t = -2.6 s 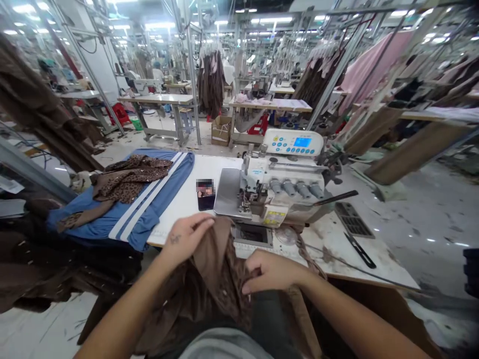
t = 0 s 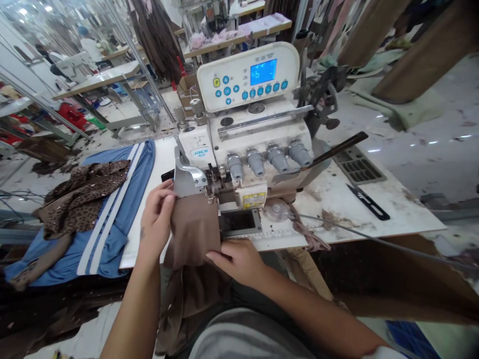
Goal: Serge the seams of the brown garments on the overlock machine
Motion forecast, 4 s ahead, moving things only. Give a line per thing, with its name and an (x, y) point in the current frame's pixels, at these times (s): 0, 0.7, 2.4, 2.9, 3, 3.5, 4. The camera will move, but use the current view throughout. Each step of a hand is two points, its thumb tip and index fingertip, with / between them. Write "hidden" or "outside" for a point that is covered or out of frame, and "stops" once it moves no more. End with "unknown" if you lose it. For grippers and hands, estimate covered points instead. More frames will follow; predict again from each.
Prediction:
brown garment with leopard-print panel: (193, 254) (186, 260) (160, 263) (156, 217) (181, 225) (167, 210) (178, 207)
left hand: (173, 199)/(177, 199) (163, 303)/(169, 278) unknown
right hand: (208, 255)/(228, 267) (208, 260)/(228, 274) (217, 273)/(228, 287) (211, 220)/(215, 234) (213, 213)/(214, 228) (210, 262)/(211, 269) (213, 246)/(235, 258)

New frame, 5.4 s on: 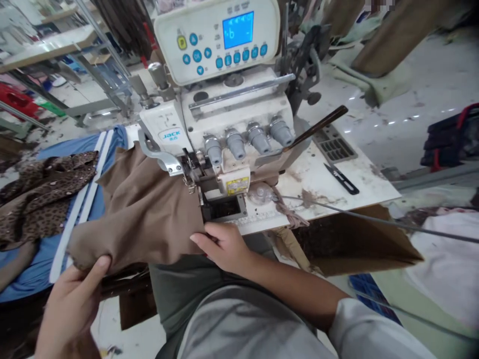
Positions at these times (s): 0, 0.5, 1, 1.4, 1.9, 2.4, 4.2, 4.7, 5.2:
brown garment with leopard-print panel: (142, 214) (111, 215) (140, 192) (150, 195) (131, 182) hidden (165, 262) (218, 249) (208, 346)
right hand: (193, 236)/(217, 246) (194, 234)/(214, 248) (195, 241)/(213, 254) (195, 233)/(206, 245) (194, 223)/(197, 240) (195, 224)/(193, 232) (276, 225)/(274, 224) unknown

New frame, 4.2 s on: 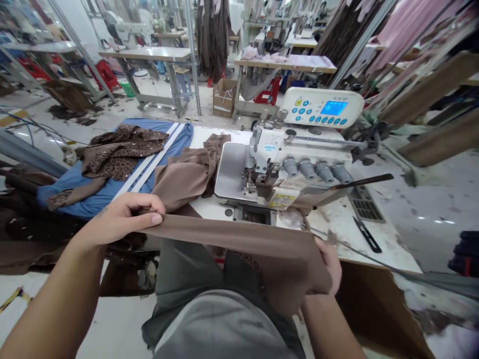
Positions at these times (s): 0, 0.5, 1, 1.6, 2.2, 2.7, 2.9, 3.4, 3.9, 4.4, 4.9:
brown garment with leopard-print panel: (225, 227) (261, 238) (251, 295) (228, 253) (237, 225) (235, 229) (231, 230) (233, 222) (233, 209) (229, 204) (216, 210)
left hand: (162, 215)/(157, 219) (209, 231)/(214, 231) (225, 263)/(229, 239) (215, 205)/(218, 207) (230, 193)/(233, 187) (245, 188)/(246, 190) (241, 188)/(244, 191) (244, 179)/(237, 180) (240, 159)/(241, 157) (226, 137)/(225, 138) (183, 239)/(177, 225)

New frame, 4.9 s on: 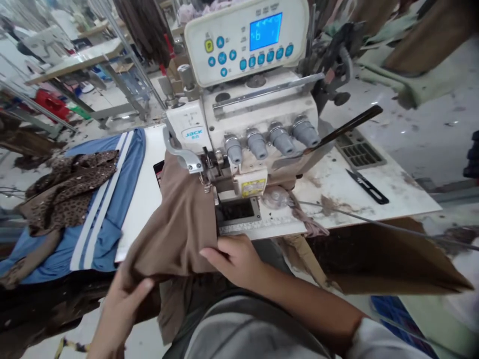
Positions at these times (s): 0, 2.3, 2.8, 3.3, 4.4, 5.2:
brown garment with leopard-print panel: (180, 229) (112, 224) (90, 228) (88, 231) (89, 226) (99, 230)
right hand: (203, 250)/(228, 263) (209, 227)/(211, 225) (211, 234)/(210, 230) (198, 225)/(202, 236) (213, 213)/(220, 234) (200, 253)/(214, 257)

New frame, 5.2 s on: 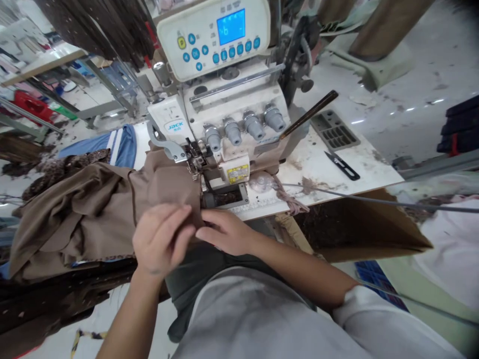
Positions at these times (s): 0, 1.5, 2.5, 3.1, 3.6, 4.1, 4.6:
brown garment with leopard-print panel: (101, 214) (91, 217) (85, 213) (90, 210) (94, 215) (93, 214) (88, 213)
left hand: (195, 225)/(193, 204) (187, 202)/(192, 189) (176, 195)/(177, 194) (180, 199)/(186, 194) (193, 207)/(200, 186) (188, 193)/(189, 178) (189, 190)/(189, 172)
right hand: (192, 230)/(206, 235) (197, 211)/(216, 221) (195, 209)/(217, 221) (194, 216)/(214, 226) (198, 216)/(210, 227) (197, 208)/(198, 217) (199, 195)/(193, 206)

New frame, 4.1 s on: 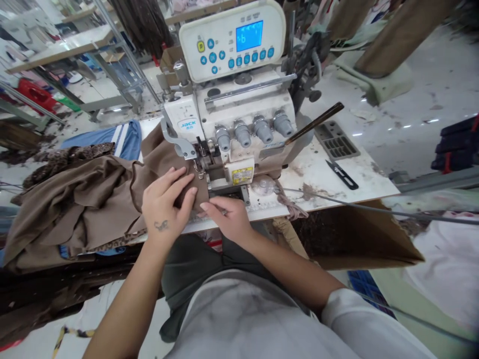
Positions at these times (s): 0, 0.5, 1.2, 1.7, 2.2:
left hand: (193, 191)/(195, 176) (195, 188)/(196, 170) (196, 184)/(192, 165) (192, 180)/(191, 184) (188, 180)/(190, 183)
right hand: (202, 206)/(201, 215) (205, 193)/(197, 204) (212, 193)/(209, 185) (211, 198)/(208, 189) (205, 200)/(202, 180)

